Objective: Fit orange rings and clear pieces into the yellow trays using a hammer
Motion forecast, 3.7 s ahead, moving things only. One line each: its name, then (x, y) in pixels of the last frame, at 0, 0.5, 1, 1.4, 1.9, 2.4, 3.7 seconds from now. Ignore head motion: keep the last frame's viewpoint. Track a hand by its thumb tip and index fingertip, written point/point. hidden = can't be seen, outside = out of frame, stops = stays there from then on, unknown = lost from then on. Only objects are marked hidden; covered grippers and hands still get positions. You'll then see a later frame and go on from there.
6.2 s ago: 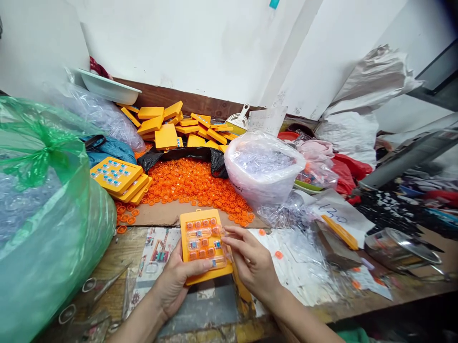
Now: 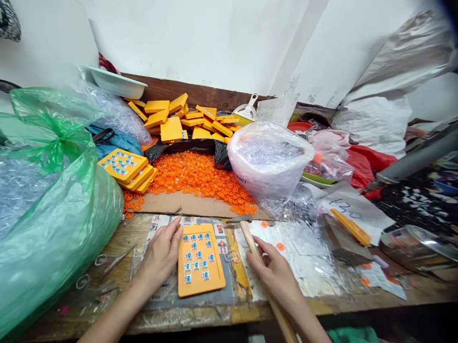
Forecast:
wooden-handled hammer: (260, 267) (257, 274) (257, 278) (226, 257) (224, 255) (215, 260) (239, 282)
left hand: (181, 229)/(183, 220) (191, 191)/(190, 190) (187, 206)/(191, 205) (187, 238)/(190, 221) (188, 239)/(188, 217) (188, 239)/(185, 215) (189, 244)/(186, 224)
right hand: (246, 252)/(245, 238) (247, 248)/(247, 238) (248, 250)/(250, 239) (226, 264)/(215, 237) (224, 262)/(209, 233) (221, 265)/(207, 237) (232, 251)/(235, 232)

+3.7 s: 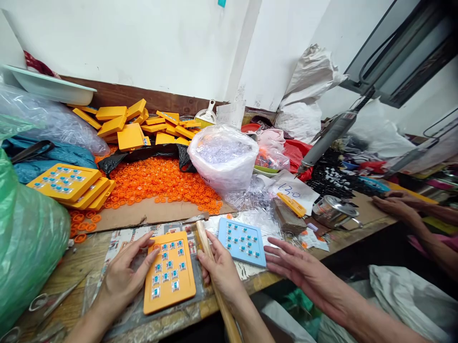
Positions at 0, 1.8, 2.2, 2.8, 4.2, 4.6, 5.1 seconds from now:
yellow tray: (169, 271) (165, 247) (177, 268) stops
wooden-handled hammer: (215, 277) hidden (227, 252) (207, 255) (192, 257) (215, 257) (216, 258)
orange ring: (152, 249) hidden hidden (162, 248) stops
left hand: (155, 253)/(151, 234) (157, 271)/(154, 223) (165, 314)/(164, 238) (167, 203)/(164, 204) (167, 248)/(165, 218) (164, 209)/(167, 205) (169, 210)/(170, 211)

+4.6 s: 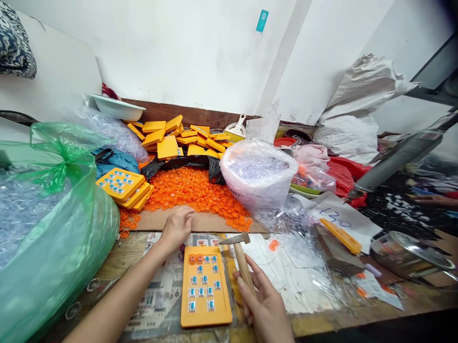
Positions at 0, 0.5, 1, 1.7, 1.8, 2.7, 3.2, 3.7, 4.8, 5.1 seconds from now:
wooden-handled hammer: (247, 281) (248, 283) (254, 279) (252, 281) (253, 281) (255, 285) (248, 285) (249, 286) (235, 302) (232, 303)
left hand: (195, 219)/(197, 215) (198, 220)/(198, 222) (205, 260)/(210, 240) (212, 218)/(209, 217) (210, 222)/(209, 222) (213, 258)/(215, 236) (207, 214)/(206, 214) (212, 216)/(210, 214) (205, 279)/(207, 250) (204, 281)/(205, 248)
right hand: (241, 274)/(243, 257) (241, 272)/(244, 257) (249, 287)/(242, 257) (245, 276)/(249, 259) (244, 276)/(248, 259) (242, 282)/(241, 256) (289, 295)/(292, 261) (241, 270)/(243, 255) (244, 315)/(232, 283) (244, 324)/(231, 285)

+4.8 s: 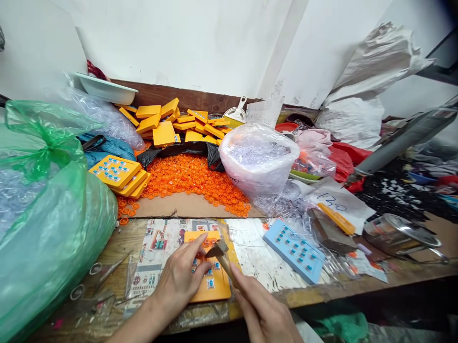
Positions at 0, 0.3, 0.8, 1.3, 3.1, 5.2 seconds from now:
wooden-handled hammer: (233, 279) (231, 280) (253, 271) (241, 272) (249, 265) (250, 265)
left hand: (205, 260)/(207, 234) (204, 261)/(204, 231) (138, 215)/(145, 214) (167, 218)/(170, 215) (190, 195)/(187, 193) (200, 198)/(198, 194)
right hand: (242, 290)/(231, 263) (242, 298)/(230, 265) (245, 264)/(247, 244) (228, 278)/(232, 248) (243, 262)/(247, 244) (242, 261)/(247, 244)

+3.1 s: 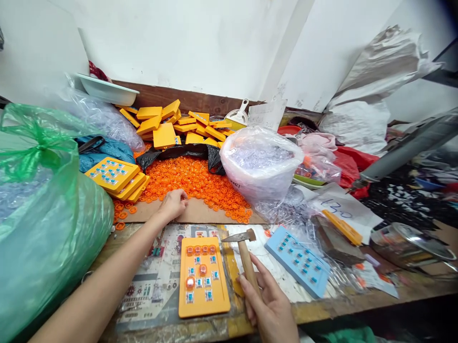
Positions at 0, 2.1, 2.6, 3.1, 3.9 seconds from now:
wooden-handled hammer: (250, 277) (251, 277) (255, 297) (250, 288) (243, 276)
left hand: (190, 199)/(187, 197) (200, 202)/(198, 198) (206, 284)/(214, 264) (203, 277)/(207, 253) (215, 207)/(212, 206)
right hand: (245, 274)/(248, 254) (243, 274)/(248, 253) (249, 305)/(248, 276) unknown

